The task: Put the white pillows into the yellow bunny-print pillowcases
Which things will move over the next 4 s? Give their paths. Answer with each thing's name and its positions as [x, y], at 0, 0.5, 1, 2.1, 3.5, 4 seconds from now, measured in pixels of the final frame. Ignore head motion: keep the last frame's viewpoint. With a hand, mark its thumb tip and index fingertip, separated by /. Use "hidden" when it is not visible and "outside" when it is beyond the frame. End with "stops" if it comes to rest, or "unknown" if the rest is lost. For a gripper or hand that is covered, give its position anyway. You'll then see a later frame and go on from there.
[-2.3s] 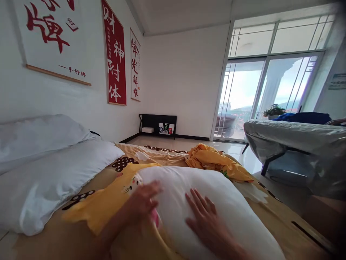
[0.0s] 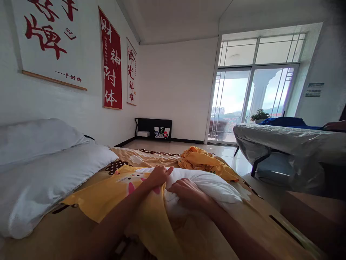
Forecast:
white pillow: [189, 191] [191, 209] [183, 203] [207, 193] [198, 196] [209, 199]
yellow bunny-print pillowcase: [127, 199] [115, 204] [110, 200] [136, 152] [139, 159] [135, 160]
left hand: [171, 168]/[166, 179] [174, 179]/[170, 181] [153, 173]/[152, 171] [158, 148]/[161, 146] [175, 161]/[178, 162] [161, 168]/[163, 172]
right hand: [180, 196]/[168, 192] [171, 255]/[163, 242] [179, 208]/[174, 195] [201, 191]/[203, 176] [194, 172]/[183, 165] [176, 199]/[170, 176]

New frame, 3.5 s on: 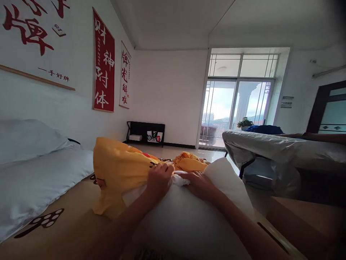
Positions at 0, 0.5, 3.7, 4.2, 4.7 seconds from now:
white pillow: [189, 209] [203, 216] hidden hidden [156, 218]
yellow bunny-print pillowcase: [127, 170] [121, 171] [155, 172] [150, 169] [150, 182]
left hand: [166, 171]/[169, 171] [150, 179]/[153, 183] unknown
right hand: [186, 183]/[175, 174] [166, 215]/[160, 187] [185, 174]/[184, 176] [171, 166]/[170, 167] [139, 232]/[132, 230]

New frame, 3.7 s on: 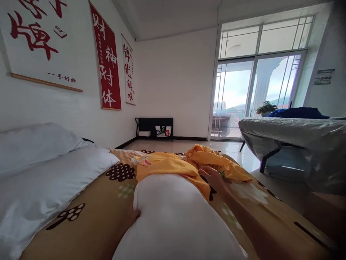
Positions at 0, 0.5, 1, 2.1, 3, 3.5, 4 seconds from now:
white pillow: hidden hidden [175, 220] [175, 220] [175, 220] [175, 220] [173, 209]
yellow bunny-print pillowcase: [168, 168] [162, 165] [164, 178] [175, 180] [171, 190] [170, 194] [170, 197]
right hand: [201, 168]/[200, 170] [185, 160]/[184, 162] [158, 233]/[149, 230] [263, 213]/[253, 213] unknown

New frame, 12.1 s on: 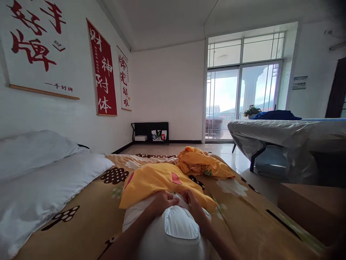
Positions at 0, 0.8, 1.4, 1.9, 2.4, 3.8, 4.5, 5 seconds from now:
white pillow: [169, 217] [168, 222] [166, 220] [166, 219] [168, 220] [172, 249] [177, 250] [184, 241]
yellow bunny-print pillowcase: [159, 179] [159, 179] [159, 179] [165, 178] [165, 178] [164, 190] [166, 192] [159, 189]
left hand: [181, 200]/[174, 208] [172, 194]/[169, 199] [143, 200]/[146, 204] [144, 180]/[147, 177] [151, 190]/[153, 187] [152, 193]/[149, 197] [150, 206]/[154, 204] [133, 238]/[134, 229]
right hand: [181, 201]/[183, 198] [170, 219]/[169, 205] [176, 223]/[163, 206] [162, 202]/[162, 201] [164, 214]/[165, 217] [165, 215]/[165, 212] [173, 213]/[170, 213] [189, 203]/[190, 205]

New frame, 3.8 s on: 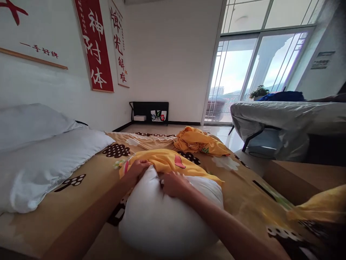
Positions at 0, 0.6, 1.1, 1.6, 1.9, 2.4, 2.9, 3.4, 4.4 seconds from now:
white pillow: [170, 206] [175, 206] [182, 200] [185, 200] [185, 201] [185, 199] [202, 211] [208, 206] [222, 204]
yellow bunny-print pillowcase: [165, 162] [167, 163] [160, 161] [160, 156] [159, 156] [158, 156] [163, 161] [165, 160] [173, 153]
left hand: [153, 164]/[151, 167] [152, 174]/[155, 173] [137, 197]/[138, 191] [163, 187]/[160, 172] [163, 190]/[163, 172] [159, 176]/[160, 175] [168, 179]/[169, 185] [166, 177]/[168, 179] [164, 178]/[165, 176]
right hand: [165, 182]/[165, 179] [172, 180]/[170, 180] [189, 172]/[188, 174] [197, 172]/[199, 175] [195, 171]/[197, 174] [193, 171]/[193, 173] [194, 170]/[195, 163] [173, 210]/[174, 186] [187, 216]/[180, 201]

